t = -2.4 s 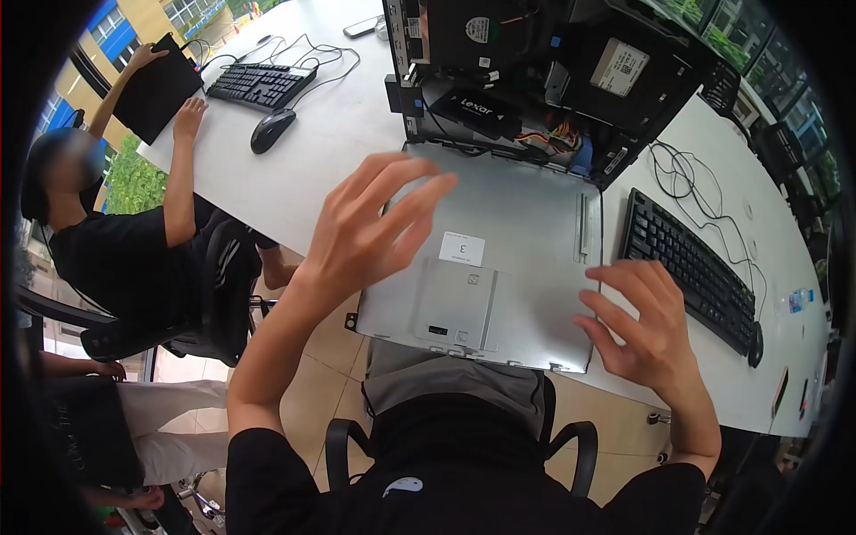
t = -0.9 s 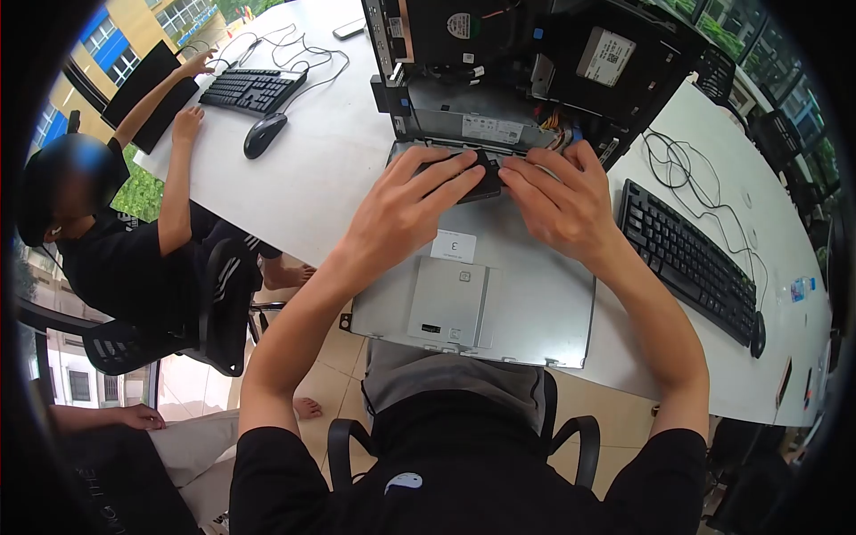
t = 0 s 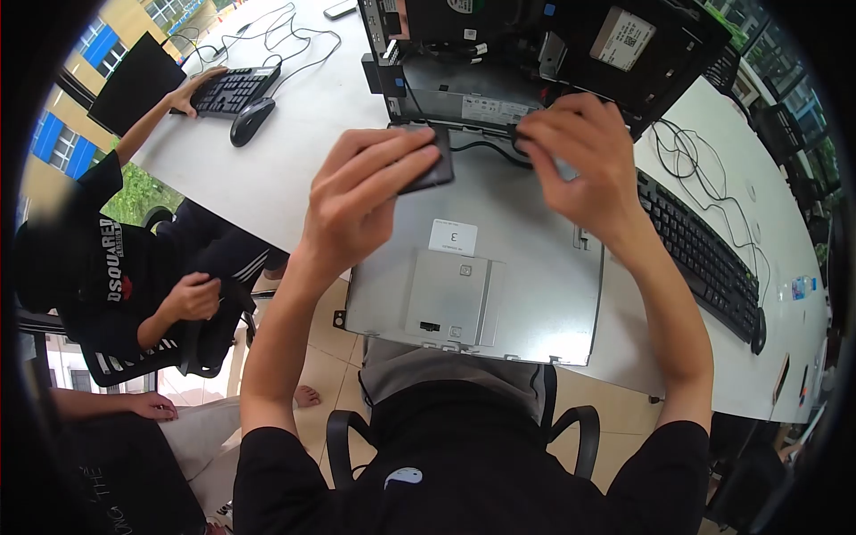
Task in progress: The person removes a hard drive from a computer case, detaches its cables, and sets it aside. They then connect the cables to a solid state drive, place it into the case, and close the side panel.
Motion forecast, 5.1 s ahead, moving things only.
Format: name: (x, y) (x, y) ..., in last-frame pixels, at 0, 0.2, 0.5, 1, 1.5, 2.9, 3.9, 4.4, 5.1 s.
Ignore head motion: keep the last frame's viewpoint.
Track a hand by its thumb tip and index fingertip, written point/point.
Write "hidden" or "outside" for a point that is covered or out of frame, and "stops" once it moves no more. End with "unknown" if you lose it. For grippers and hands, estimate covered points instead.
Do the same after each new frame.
black Lexar solid state drive: (420, 160) (419, 187) (434, 195) (446, 195) stops
black drive with white label and blue tab: (621, 40) (621, 40) (621, 40) (621, 40) (622, 41) (601, 40) (549, 232) stops
black SATA data cable: (481, 144) (464, 140) (464, 140) (464, 140) (464, 140) (464, 140) (464, 140) hidden hidden
multicolored power cable with black connectors: (532, 138) (530, 144) (530, 146) (531, 148) (531, 148) (531, 148) (531, 148) (531, 148) (548, 124)
left hand: (392, 176)/(432, 149) (399, 202)/(445, 184) (422, 218)/(454, 190) (517, 100)/(492, 26) (591, 33)/outside (567, 31)/outside (529, 207)/(500, 180) (513, 188)/(515, 162) (521, 135)/(521, 126)
right hand: (543, 136)/(540, 119) (531, 158)/(533, 133) (553, 146)/(561, 135) (711, 66)/(709, 52) (675, 72)/(690, 57) (681, 77)/(676, 64) (620, 208)/(632, 164) (566, 300)/(578, 206) (565, 248)/(582, 171)

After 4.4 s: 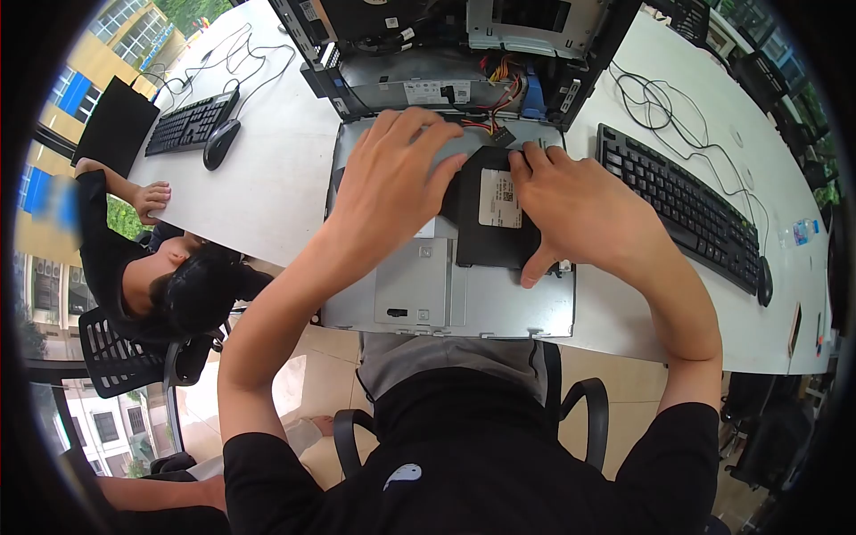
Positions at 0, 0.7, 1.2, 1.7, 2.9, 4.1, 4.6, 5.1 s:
black SATA data cable: hidden hidden hidden hidden (454, 99) (431, 115) (432, 99) (431, 96)
multicolored power cable with black connectors: (479, 126) (490, 93) (491, 86) (480, 70) (488, 71) (499, 115) (493, 110) (465, 112)
left hand: (457, 162)/(456, 136) (460, 109)/(458, 100) (453, 95)/(460, 81) (427, 60)/(441, 46) (467, 67)/(470, 70) (411, 165)/(400, 132) (416, 114)/(415, 101) (418, 113)/(402, 112)
right hand: (538, 270)/(535, 170) (524, 215)/(532, 134) (495, 120)/(499, 102) (532, 90)/(530, 78) (508, 61)/(500, 59) (517, 130)/(518, 109) (510, 126)/(511, 97) (486, 138)/(487, 108)

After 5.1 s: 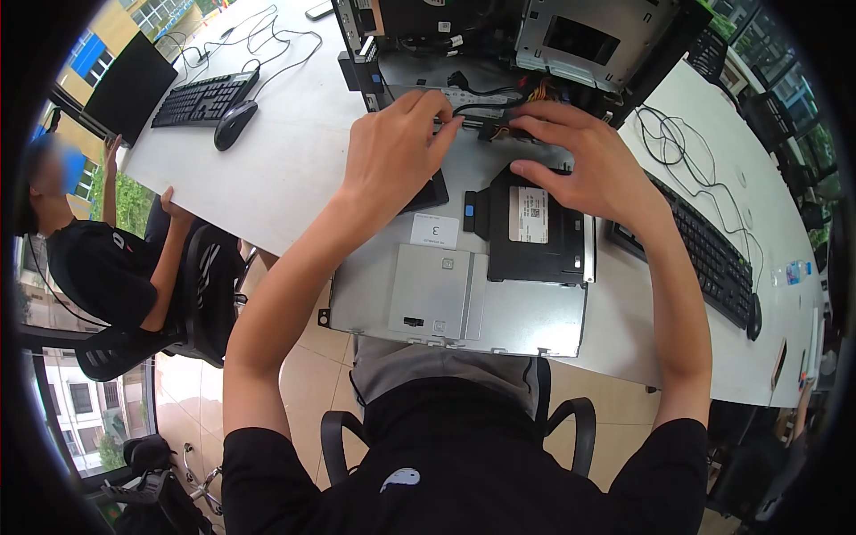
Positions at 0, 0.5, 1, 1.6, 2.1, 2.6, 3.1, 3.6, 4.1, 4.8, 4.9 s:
black Lexar solid state drive: (417, 186) (416, 177) (425, 173) (449, 148) (454, 138) (459, 143) (457, 142) (462, 139) (467, 152) (461, 155) (461, 158)
black SATA data cable: (471, 107) (469, 123) (468, 124) (492, 118) (514, 101) (505, 119) (508, 118) (507, 119) (466, 124) (454, 125) (453, 127)
multicolored power cable with black connectors: (507, 130) (532, 123) (535, 130) (531, 129) (512, 130) stops
left hand: (456, 123)/(440, 119) (444, 188)/(428, 138) (430, 203)/(435, 136) (449, 183)/(460, 108) (465, 175)/(470, 98) (457, 180)/(470, 106) (448, 154)/(466, 104) (457, 136)/(482, 126) (457, 133)/(480, 160) (462, 132)/(476, 169) (464, 137)/(477, 175)
right hand: (522, 158)/(524, 128) (531, 137)/(538, 138) (527, 142)/(534, 140) (533, 129)/(530, 111) (555, 104)/(555, 91) (544, 120)/(540, 116) (559, 117)/(560, 113) (563, 124)/(555, 119) (551, 144)/(538, 142) (527, 148)/(527, 139) (527, 152)/(526, 143)

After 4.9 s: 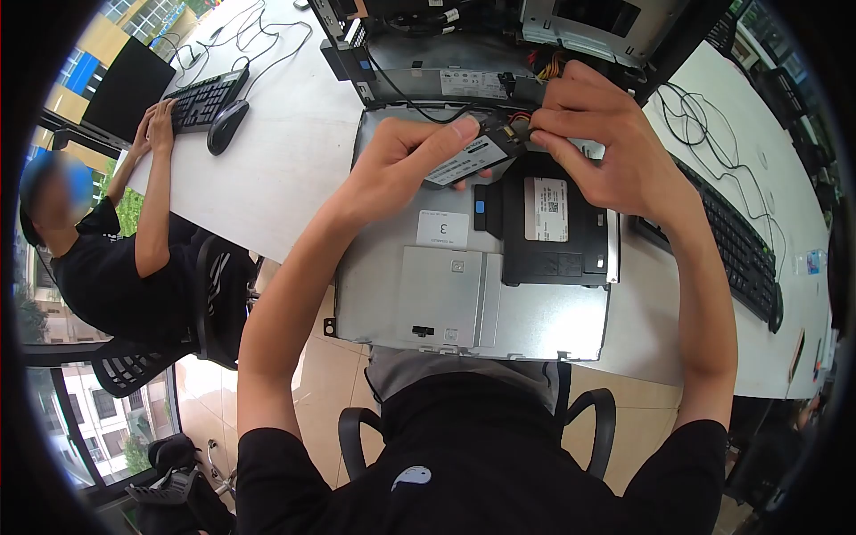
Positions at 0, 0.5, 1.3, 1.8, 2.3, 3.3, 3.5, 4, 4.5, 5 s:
black SATA data cable: (455, 114) (458, 112) (456, 112) (474, 101) (508, 102) stops
left hand: (468, 125)/(486, 167) (465, 120)/(486, 168) (462, 124)/(480, 167) (440, 113)/(478, 145) (443, 106)/(484, 143) (444, 106)/(483, 146) (450, 104)/(488, 153) stops
right hand: (542, 139)/(541, 129) (540, 144)/(539, 134) (541, 145)/(540, 133) (551, 136)/(541, 117) (544, 140)/(533, 119) (542, 141)/(526, 128) stops

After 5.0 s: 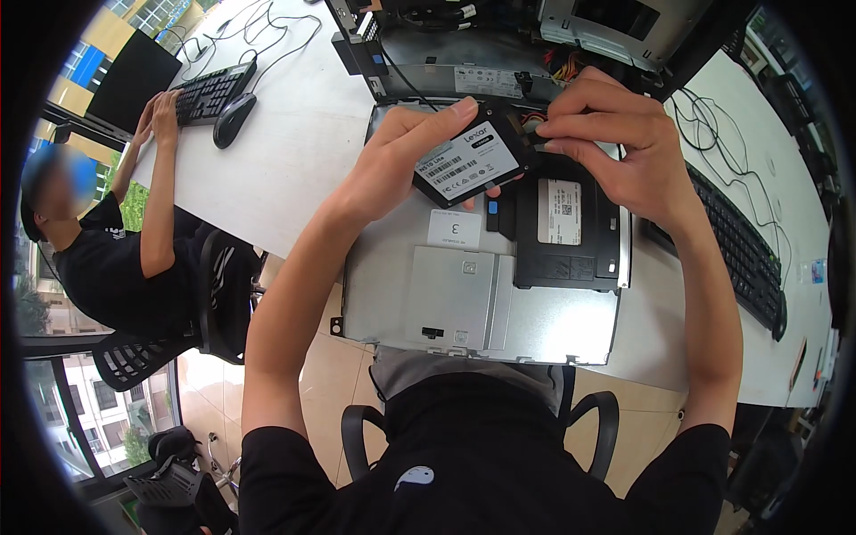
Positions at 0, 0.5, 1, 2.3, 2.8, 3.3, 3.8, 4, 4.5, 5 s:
black Lexar solid state drive: (468, 158) (466, 153) (437, 99) (427, 88) (433, 94) (436, 99) (438, 112) (435, 113) (400, 79) (414, 88)
black SATA data cable: (520, 104) (516, 103) (511, 101) (496, 99) (498, 76) (499, 81) (500, 93) (496, 97) (489, 58) (499, 62)
multicolored power cable with black connectors: (532, 118) (532, 118) (544, 118) (562, 111) (562, 111) (562, 111) (562, 111) (562, 111) (562, 111) (550, 122)
left hand: (467, 102)/(498, 156) (460, 108)/(494, 146) (449, 107)/(446, 52) (460, 138)/(412, 27) (466, 148)/(427, 34) (465, 152)/(441, 47) (469, 162)/(451, 59) (467, 162)/(447, 61) (438, 107)/(395, 27) (453, 120)/(417, 38)
right hand: (559, 146)/(541, 130) (557, 144)/(545, 127) (556, 119)/(558, 96) (534, 105)/(526, 77) (514, 96)/(508, 63) (516, 104)/(506, 70) (516, 115)/(503, 91) (509, 115)/(497, 94) (584, 110)/(580, 82) (552, 140)/(545, 109)

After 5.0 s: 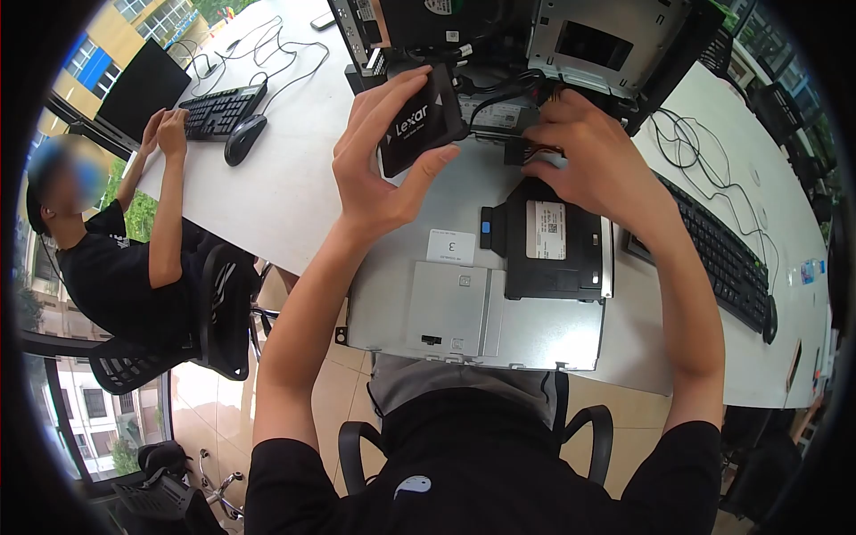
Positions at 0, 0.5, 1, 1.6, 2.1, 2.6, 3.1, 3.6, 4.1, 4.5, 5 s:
black Lexar solid state drive: (419, 120) (445, 133) (448, 136) (450, 138) (450, 136) (449, 135) (452, 140) (453, 142) (454, 144) (454, 145) hidden
black SATA data cable: (491, 99) (505, 112) (506, 115) (512, 116) (508, 116) (507, 114) (505, 118) (505, 120) (504, 122) (504, 122) hidden
multicolored power cable with black connectors: (535, 150) (546, 129) (548, 135) (545, 137) (547, 140) (542, 131) (529, 138) (524, 143) stops
left hand: (451, 149)/(422, 77) (464, 165)/(451, 89) (468, 170)/(461, 95) (470, 171)/(463, 99) (471, 172)/(467, 108) (473, 173)/(470, 115) (470, 173)/(472, 117) (471, 176)/(474, 123) stops
right hand: (537, 166)/(532, 138) (532, 152)/(532, 114) (530, 158)/(536, 128) (533, 158)/(536, 135) (546, 117)/(521, 102) (535, 149)/(525, 121) (530, 154)/(514, 130) (527, 158)/(513, 132) stops

